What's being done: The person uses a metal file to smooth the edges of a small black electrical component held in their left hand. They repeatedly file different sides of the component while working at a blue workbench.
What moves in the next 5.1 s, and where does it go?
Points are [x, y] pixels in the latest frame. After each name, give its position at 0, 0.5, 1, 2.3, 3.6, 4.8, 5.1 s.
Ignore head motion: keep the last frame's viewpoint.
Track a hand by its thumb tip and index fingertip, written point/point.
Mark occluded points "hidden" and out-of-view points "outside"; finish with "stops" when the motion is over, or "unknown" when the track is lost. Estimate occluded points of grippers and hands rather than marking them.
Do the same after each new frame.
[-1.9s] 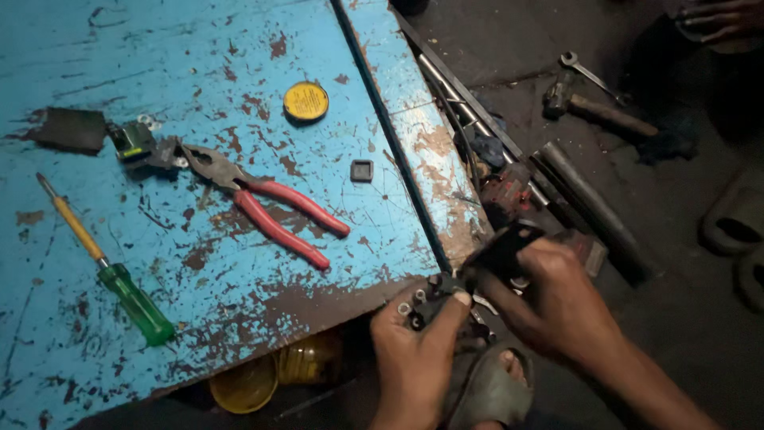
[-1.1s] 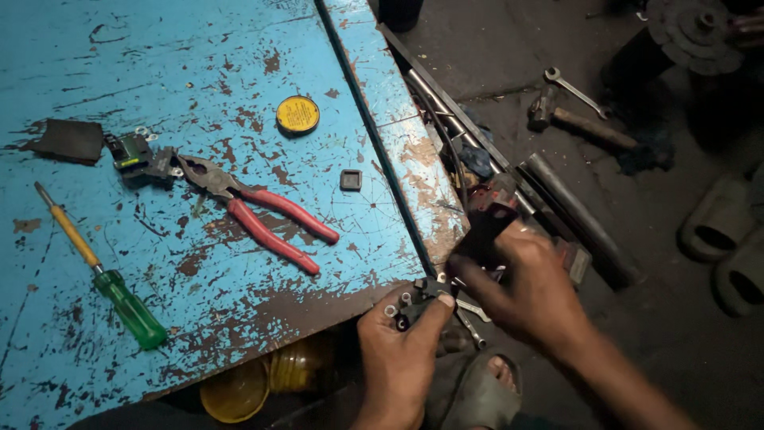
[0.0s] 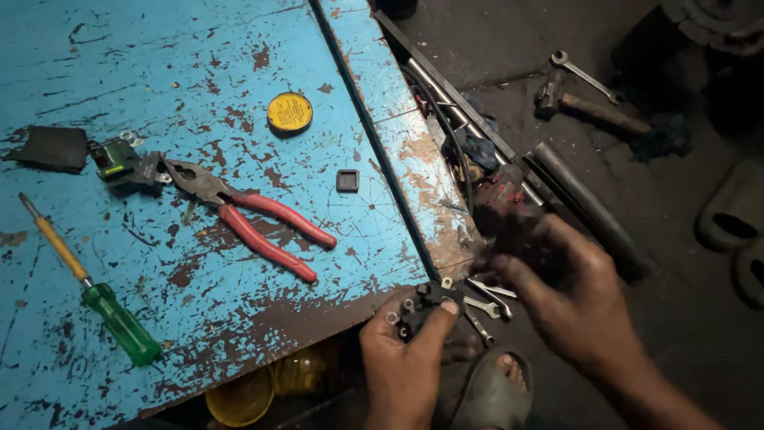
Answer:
flat dark metal file: [507, 245] [465, 258] [480, 238] [480, 250] [453, 269] [503, 277] [473, 295]
right hand: [500, 266]/[499, 239] [463, 290]/[471, 275] [481, 275]/[483, 251] [463, 284]/[473, 269] [481, 305]/[455, 252] [533, 319]/[509, 260] [517, 334]/[470, 266]

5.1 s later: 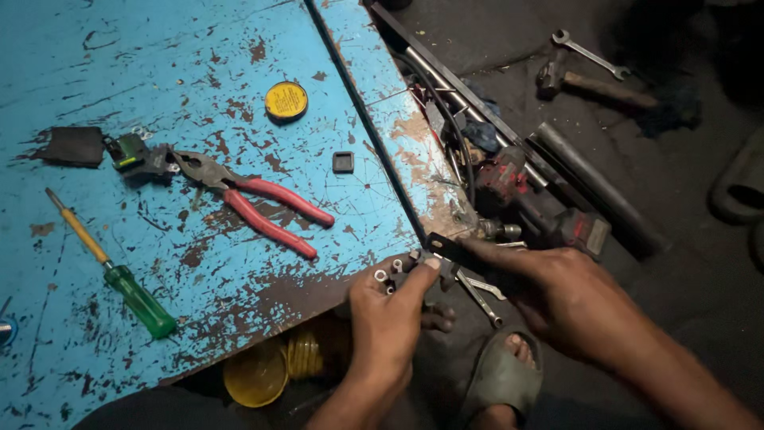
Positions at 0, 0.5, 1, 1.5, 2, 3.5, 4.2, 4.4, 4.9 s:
flat dark metal file: [466, 258] [489, 238] [458, 250] [478, 255] [459, 251] [433, 237] [445, 243] [482, 247] [467, 259]
right hand: [509, 294]/[461, 231] [529, 278]/[488, 211] [495, 287]/[460, 227] [523, 312]/[482, 236] [509, 312]/[460, 234] [487, 284]/[445, 220] [490, 283]/[449, 223] [510, 326]/[480, 228] [502, 301]/[462, 234]

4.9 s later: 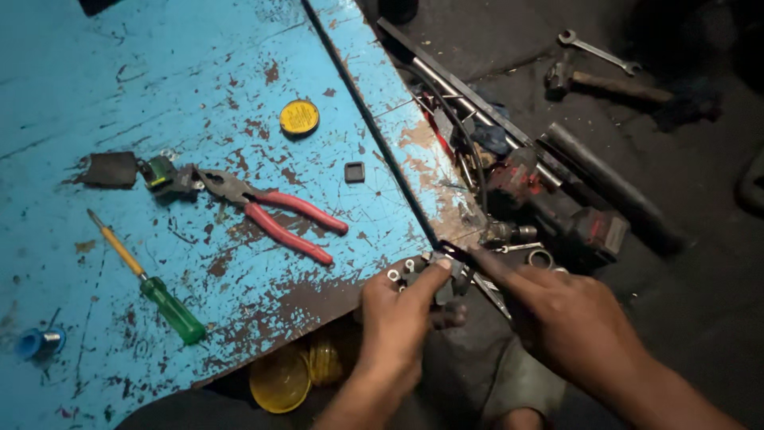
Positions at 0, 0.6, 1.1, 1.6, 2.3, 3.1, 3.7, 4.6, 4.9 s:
flat dark metal file: [475, 264] [513, 249] [510, 229] [468, 229] [462, 232] [443, 246] [539, 202] [458, 229] [445, 240]
black and grey switch with ring terminals: [419, 271] [424, 280] [399, 247] [412, 226] stops
left hand: [440, 264]/[447, 262] [446, 271]/[440, 264] [422, 245]/[391, 223] [430, 231]/[422, 197] [425, 252]/[412, 201] [421, 246]/[406, 203] stops
right hand: [511, 304]/[468, 239] [525, 301]/[520, 227] [521, 275]/[520, 210] [477, 273]/[476, 213] [474, 282]/[471, 209] [467, 308]/[446, 228] [541, 219]/[551, 205] [461, 260]/[457, 199] [457, 286]/[445, 207]

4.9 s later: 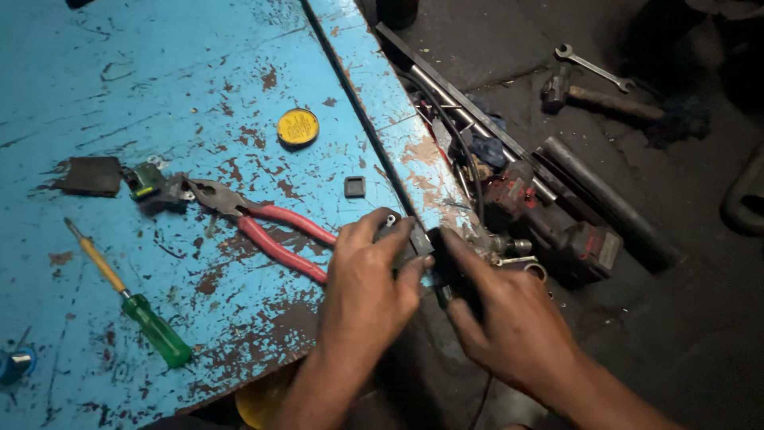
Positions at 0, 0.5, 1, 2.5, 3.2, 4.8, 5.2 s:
black and grey switch with ring terminals: [411, 239] [409, 238] [408, 237] [408, 236] [413, 228] hidden [407, 258]
left hand: [422, 263]/[409, 219] [418, 262]/[407, 215] [419, 258]/[408, 216] [409, 260]/[404, 212] [412, 257]/[403, 212] [418, 211]/[418, 203] [407, 293]/[394, 249]
right hand: [458, 307]/[445, 225] [458, 305]/[444, 236] [451, 293]/[444, 231] [439, 285]/[435, 225] [453, 288]/[444, 228] unknown

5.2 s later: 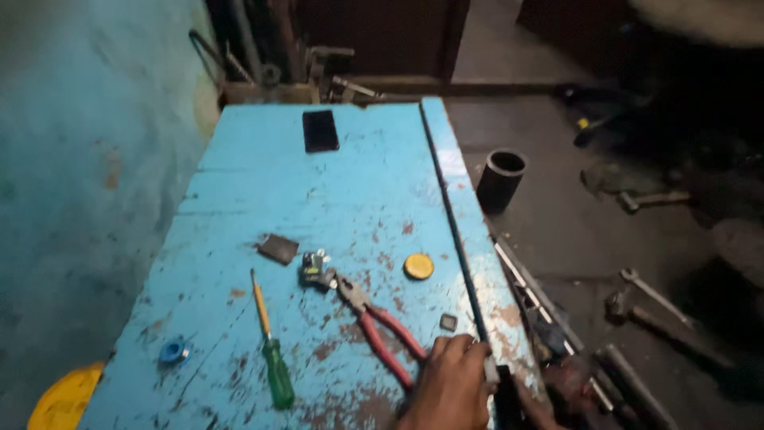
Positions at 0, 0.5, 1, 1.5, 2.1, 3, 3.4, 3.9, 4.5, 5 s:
flat dark metal file: [507, 394] [524, 398] [543, 392] [531, 391] hidden hidden hidden hidden hidden hidden
black and grey switch with ring terminals: [488, 369] [502, 360] [508, 377] [502, 350] [495, 343] [483, 332] stops
black switch with green circuit board: [315, 271] [315, 271] [315, 271] [315, 271] [329, 267] [378, 269] [405, 274] [397, 287] [415, 294] [421, 294]
small square black cap: [449, 321] [449, 321] [449, 321] [449, 321] [452, 315] [457, 300] [463, 289] [457, 300] [446, 290] [455, 293]
left hand: [489, 389]/[487, 352] [497, 389]/[497, 350] [509, 429]/[508, 386] [491, 375]/[484, 334] [339, 270]/[327, 249] [358, 262]/[373, 253] [368, 244]/[409, 241] [359, 250]/[396, 250] [379, 269]/[426, 287] [379, 270]/[441, 278]
right hand: outside/[534, 380] outside/[538, 383] [547, 419]/[554, 382] [527, 379]/[545, 360] [449, 329]/[450, 312] [491, 283]/[456, 288] [482, 284]/[473, 273] [475, 284]/[460, 286] [452, 309]/[466, 273] [452, 312]/[477, 265]

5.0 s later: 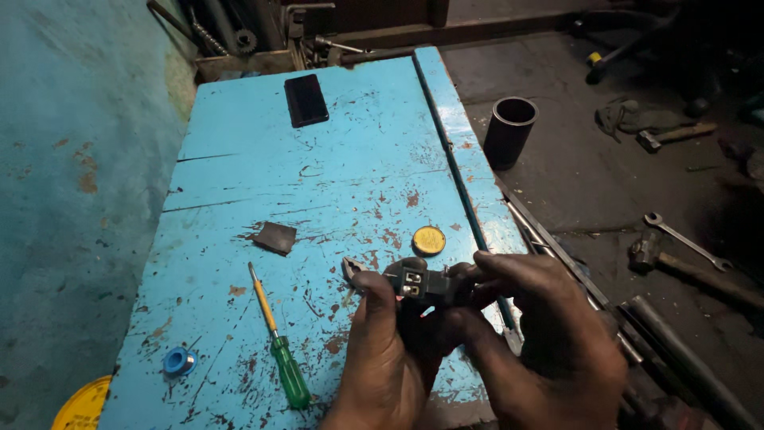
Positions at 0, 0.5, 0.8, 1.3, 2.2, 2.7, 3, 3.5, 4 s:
black switch with green circuit board: [418, 285] [419, 284] [426, 293] [441, 296] [437, 309] [449, 304] [465, 312] [482, 331] [474, 337]
small square black cap: [456, 287] [456, 286] [455, 286] [463, 272] [461, 278] [468, 283] [479, 290] [488, 311] [504, 317]
left hand: [359, 276]/[437, 271] [365, 279]/[439, 283] [420, 299]/[413, 276] [474, 337]/[451, 262] [468, 316]/[447, 258] [468, 318]/[443, 280] [477, 328]/[462, 286] [465, 338]/[476, 302] [499, 361]/[511, 339]
right hand: [454, 318]/[479, 259] [448, 318]/[474, 262] [451, 322]/[471, 270] [479, 300]/[476, 275] [477, 301]/[474, 279] [487, 307]/[487, 279] [498, 314]/[499, 283] [500, 331]/[487, 294] [530, 326]/[511, 310]

